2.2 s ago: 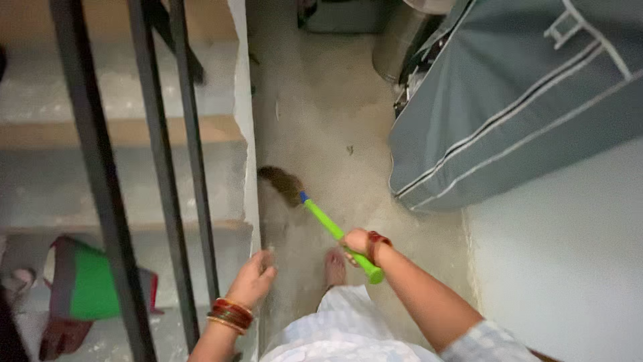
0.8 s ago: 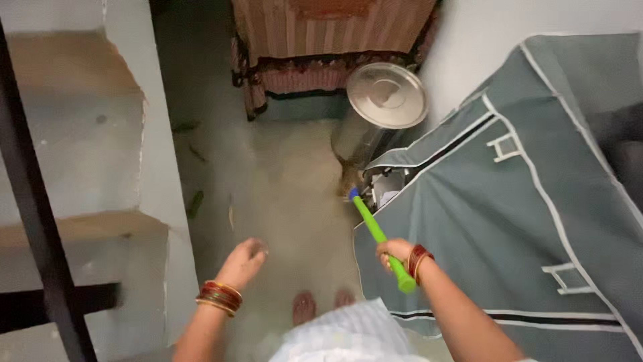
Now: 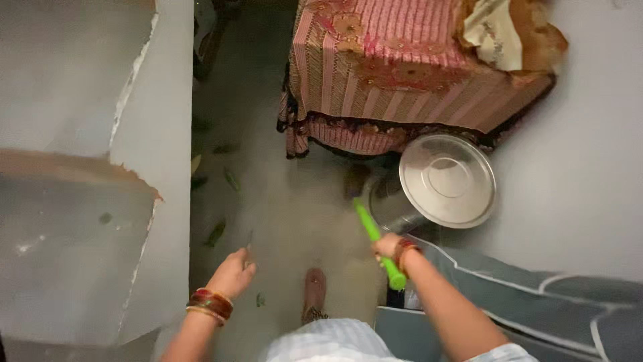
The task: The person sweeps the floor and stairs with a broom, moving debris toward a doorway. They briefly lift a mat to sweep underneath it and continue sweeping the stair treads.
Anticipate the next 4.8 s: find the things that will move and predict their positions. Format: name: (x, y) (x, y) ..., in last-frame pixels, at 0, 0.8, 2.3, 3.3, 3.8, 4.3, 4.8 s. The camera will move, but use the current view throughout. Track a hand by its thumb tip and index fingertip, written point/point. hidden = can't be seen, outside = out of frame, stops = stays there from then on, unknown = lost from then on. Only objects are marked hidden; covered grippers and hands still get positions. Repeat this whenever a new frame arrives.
grass broom with green handle: (370, 227) (298, 115) (328, 224) (270, 251) (246, 290) (276, 327) (292, 235)
left hand: (254, 265)/(247, 251) (255, 176)/(247, 169) (330, 258)/(324, 263) (309, 274)/(301, 277) (283, 309)/(277, 315) (271, 337)/(265, 339) (303, 283)/(296, 289)
right hand: (371, 249)/(375, 256) (318, 137)/(325, 139) (365, 190)/(361, 192) (313, 221)/(308, 221) (287, 269)/(283, 272) (306, 263)/(292, 274) (341, 195)/(335, 197)

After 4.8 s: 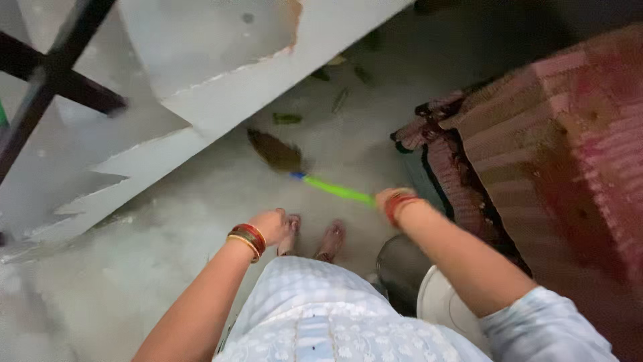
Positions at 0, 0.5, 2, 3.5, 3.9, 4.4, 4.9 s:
grass broom with green handle: (327, 187) (364, 208) (303, 268) (114, 337) (157, 298) outside outside
left hand: (291, 222)/(282, 219) (334, 216)/(330, 209) (239, 208)/(248, 204) (141, 251)/(155, 246) (121, 246)/(130, 236) (4, 321)/(40, 321) outside
right hand: (392, 211)/(387, 206) (444, 252)/(425, 229) (273, 275)/(261, 281) (56, 344)/(53, 349) (127, 302)/(124, 302) outside outside

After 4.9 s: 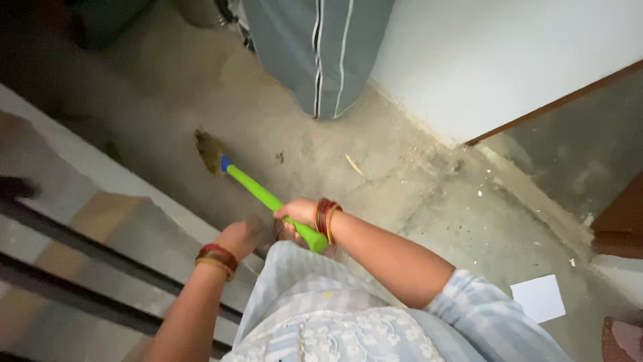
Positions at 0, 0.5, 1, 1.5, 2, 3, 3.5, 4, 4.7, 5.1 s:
grass broom with green handle: (256, 190) (349, 197) (402, 197) (424, 224) (394, 151) (464, 254) (393, 204) (471, 298) (409, 194) (382, 191)
left hand: (261, 233)/(256, 232) (310, 226)/(304, 226) (334, 221)/(332, 211) (339, 215)/(338, 206) (302, 204)/(301, 200) (312, 192)/(314, 187) (330, 203)/(334, 197) (329, 225)/(330, 219) (326, 235)/(331, 218) (269, 211)/(268, 204)
right hand: (274, 215)/(281, 220) (365, 226)/(372, 234) (399, 233)/(399, 240) (423, 256)/(425, 265) (390, 178)/(396, 187) (443, 259)/(445, 268) (379, 235)/(377, 243) (447, 319)/(448, 327) (399, 230)/(398, 239) (377, 221)/(376, 227)

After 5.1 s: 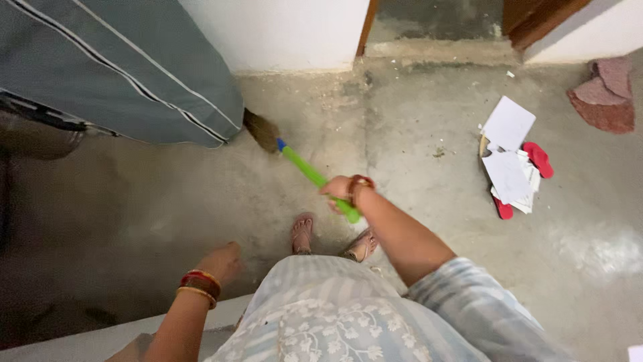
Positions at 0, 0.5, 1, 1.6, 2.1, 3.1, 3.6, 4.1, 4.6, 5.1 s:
grass broom with green handle: (305, 167) (419, 165) (401, 241) (506, 220) (460, 198) (490, 68) (499, 23) (542, 35) (496, 20) (585, 18)
left hand: (236, 261)/(231, 256) (298, 217)/(298, 205) (351, 221)/(348, 211) (374, 218)/(372, 213) (391, 202)/(388, 197) (388, 84)/(383, 87) (410, 72)/(406, 74) (432, 64)/(426, 67) (465, 40)/(460, 42) (466, 42)/(459, 46)
right hand: (321, 193)/(325, 198) (421, 197)/(428, 206) (431, 279)/(433, 281) (516, 272)/(519, 275) (475, 234)/(473, 238) (486, 100)/(485, 110) (500, 53)/(500, 63) (530, 57)/(522, 62) (504, 48)/(503, 58) (579, 39)/(578, 47)

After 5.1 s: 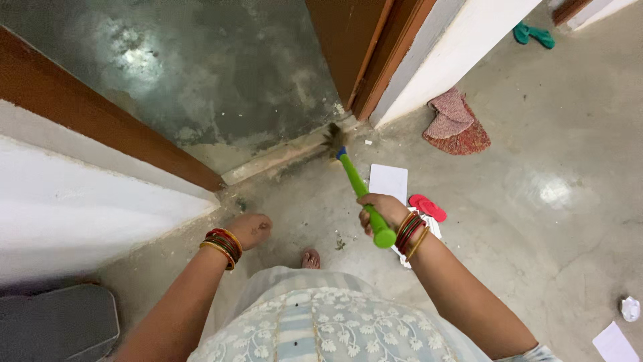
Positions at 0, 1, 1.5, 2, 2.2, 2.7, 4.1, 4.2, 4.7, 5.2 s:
grass broom with green handle: (355, 179) (226, 152) (262, 119) (274, 104) (293, 123) (292, 132) (337, 345) outside outside outside
left hand: (266, 232)/(266, 229) (234, 159)/(229, 160) (256, 131)/(251, 132) (249, 114)/(245, 115) (282, 140)/(277, 139) (269, 128)/(264, 134) (319, 351)/(325, 325) outside/(336, 343) outside outside
right hand: (360, 201)/(363, 206) (288, 156)/(288, 162) (301, 172)/(299, 179) (304, 184)/(301, 190) (300, 187)/(298, 193) (308, 198)/(304, 202) (331, 341)/(325, 335) outside/(335, 354) outside outside

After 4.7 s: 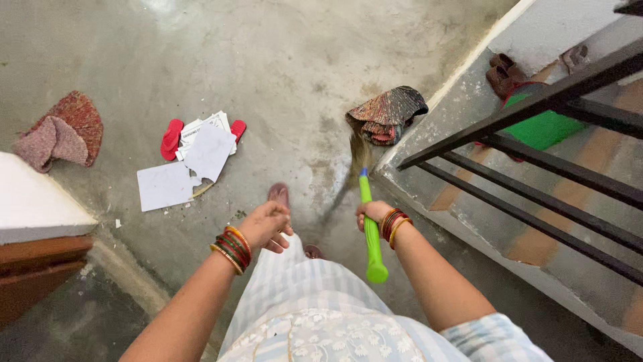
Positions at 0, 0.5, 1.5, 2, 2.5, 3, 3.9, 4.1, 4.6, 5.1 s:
grass broom with green handle: (367, 201) (288, 110) (283, 103) (295, 85) (286, 64) (272, 23) (359, 77) (376, 83) (387, 86) (359, 76)
dark multicolored woven mat: (387, 115) (387, 115) (392, 105) (387, 116) (426, 62) outside outside outside outside (612, 149)
left hand: (289, 216)/(289, 213) (283, 130)/(293, 98) (318, 122)/(314, 122) (321, 100)/(317, 101) (308, 73)/(304, 75) (272, 35)/(265, 33) (378, 95)/(375, 95) (387, 98)/(382, 97) (401, 101)/(397, 100) (393, 99)/(388, 100)
right hand: (356, 209)/(360, 210) (300, 140)/(305, 139) (398, 125)/(406, 129) (407, 118)/(405, 128) (452, 57)/(454, 62) outside outside outside outside outside

